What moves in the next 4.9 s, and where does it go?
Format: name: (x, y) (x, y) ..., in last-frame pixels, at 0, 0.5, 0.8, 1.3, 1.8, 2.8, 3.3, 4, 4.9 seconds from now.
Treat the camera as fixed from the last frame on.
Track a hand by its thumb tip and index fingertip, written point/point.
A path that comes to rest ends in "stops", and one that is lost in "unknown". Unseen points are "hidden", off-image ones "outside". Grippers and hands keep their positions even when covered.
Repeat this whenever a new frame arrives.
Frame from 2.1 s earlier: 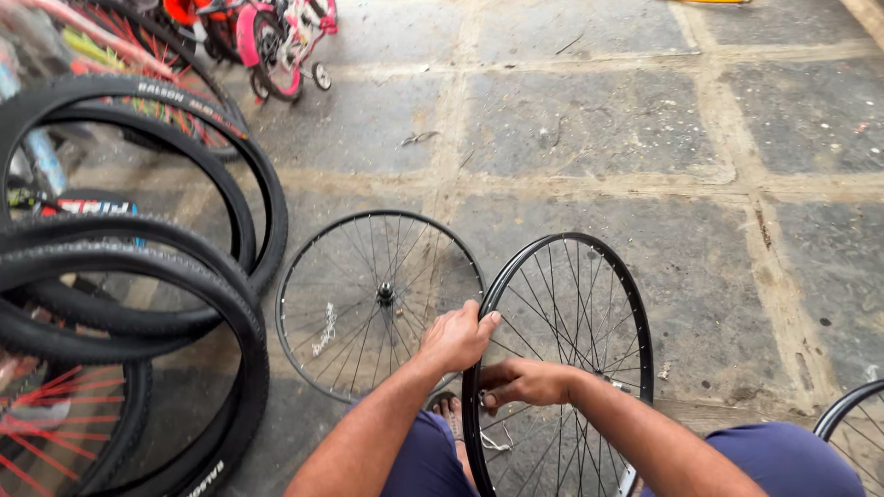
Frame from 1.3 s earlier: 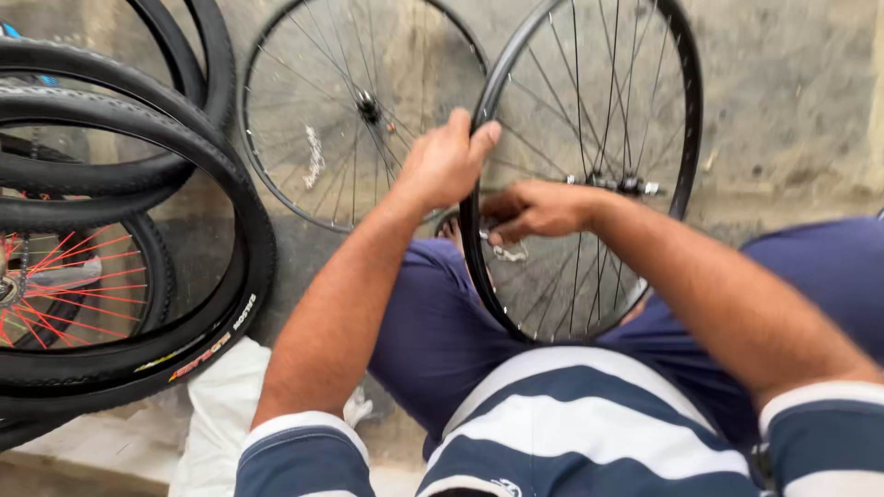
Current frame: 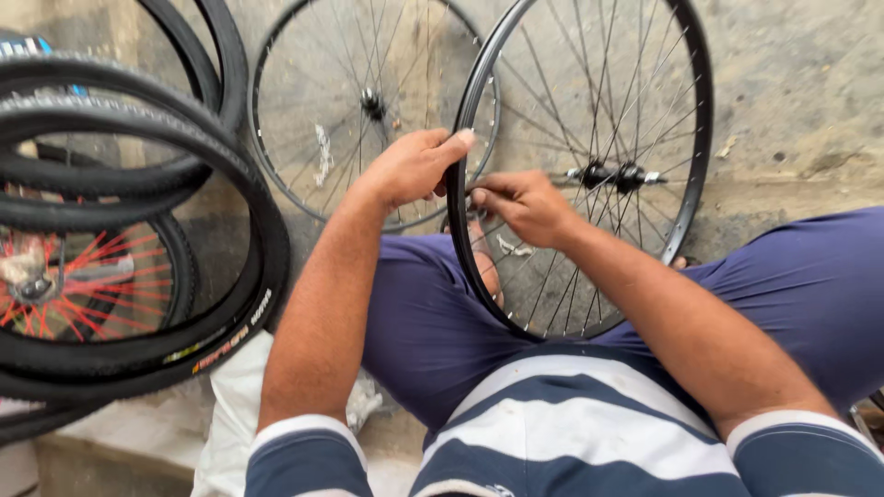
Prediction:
small round metal spoke wrench: (474, 203) (472, 209) (474, 211) (474, 208) (475, 212) (481, 218) (483, 216) (484, 227) (518, 154)
left hand: (471, 137)/(457, 170) (464, 112)/(447, 148) (468, 113)/(453, 143) (473, 127)/(446, 151) (471, 123)/(449, 151) (480, 120)/(456, 143) (486, 118)/(458, 138) (486, 121)/(460, 138) (477, 131)/(453, 149)
right hand: (478, 199)/(473, 200) (470, 220)/(465, 197) (467, 223)/(471, 191) (460, 217)/(457, 194) (455, 234)/(449, 211) (489, 235)/(475, 213) (493, 223)/(477, 185) (479, 230)/(471, 210) (512, 176)/(520, 154)

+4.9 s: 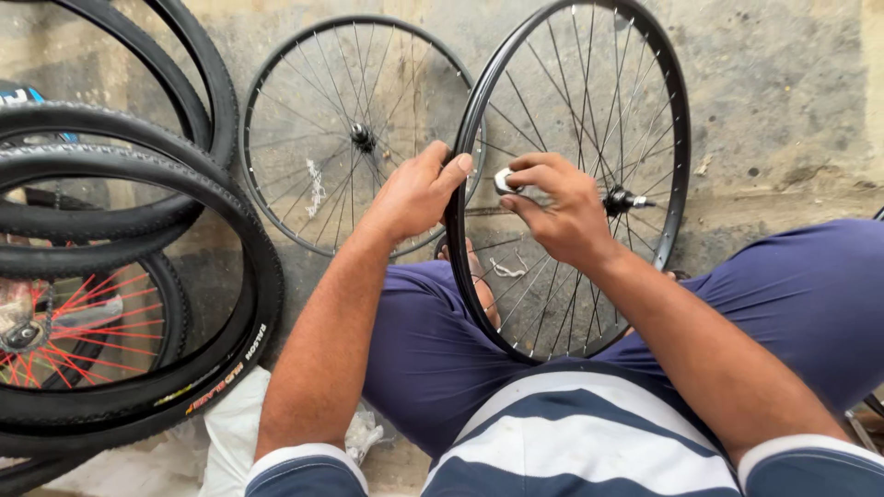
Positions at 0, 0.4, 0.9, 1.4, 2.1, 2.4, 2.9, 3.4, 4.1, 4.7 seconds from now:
small round metal spoke wrench: (507, 181) (468, 180) (469, 186) (461, 183) (476, 180) (485, 188) (483, 183) (480, 189) (484, 187) (488, 194)
left hand: (466, 160)/(444, 178) (459, 164)/(441, 181) (456, 166)/(434, 186) (452, 166)/(424, 185) (468, 163)/(440, 182) (473, 163)/(445, 184) (473, 159)/(447, 174) (472, 159)/(448, 172) (477, 157)/(449, 171) (480, 162)/(456, 175)
right hand: (503, 202)/(509, 181) (467, 178)/(458, 172) (458, 202)/(476, 173) (454, 200)/(458, 160) (472, 213)/(481, 193) (482, 176)/(490, 160) (474, 213)/(484, 188) (477, 211)/(459, 198) (469, 217)/(458, 191) (464, 215)/(467, 191)

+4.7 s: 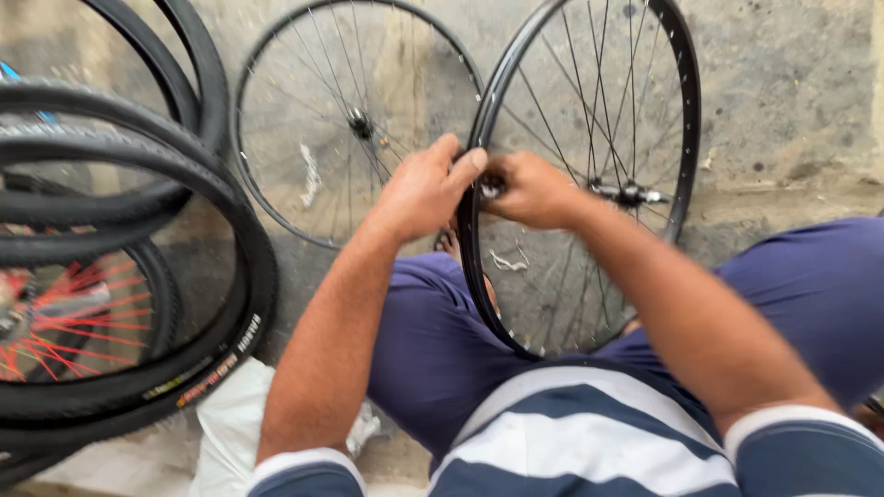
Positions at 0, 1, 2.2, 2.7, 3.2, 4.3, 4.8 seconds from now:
small round metal spoke wrench: (490, 185) (483, 187) (465, 226) (473, 233) (468, 233) (480, 234) (484, 234)
left hand: (484, 152)/(458, 165) (447, 144)/(433, 181) (457, 148)/(448, 146) (473, 145)/(446, 145) (467, 159)/(443, 146) (477, 160)/(451, 138) (482, 158)/(456, 137)
right hand: (466, 206)/(469, 182) (487, 193)/(482, 178) (467, 232)/(457, 225) (475, 247)/(485, 221) (471, 239)/(474, 212) (463, 235)/(476, 204) (484, 255)/(489, 228)

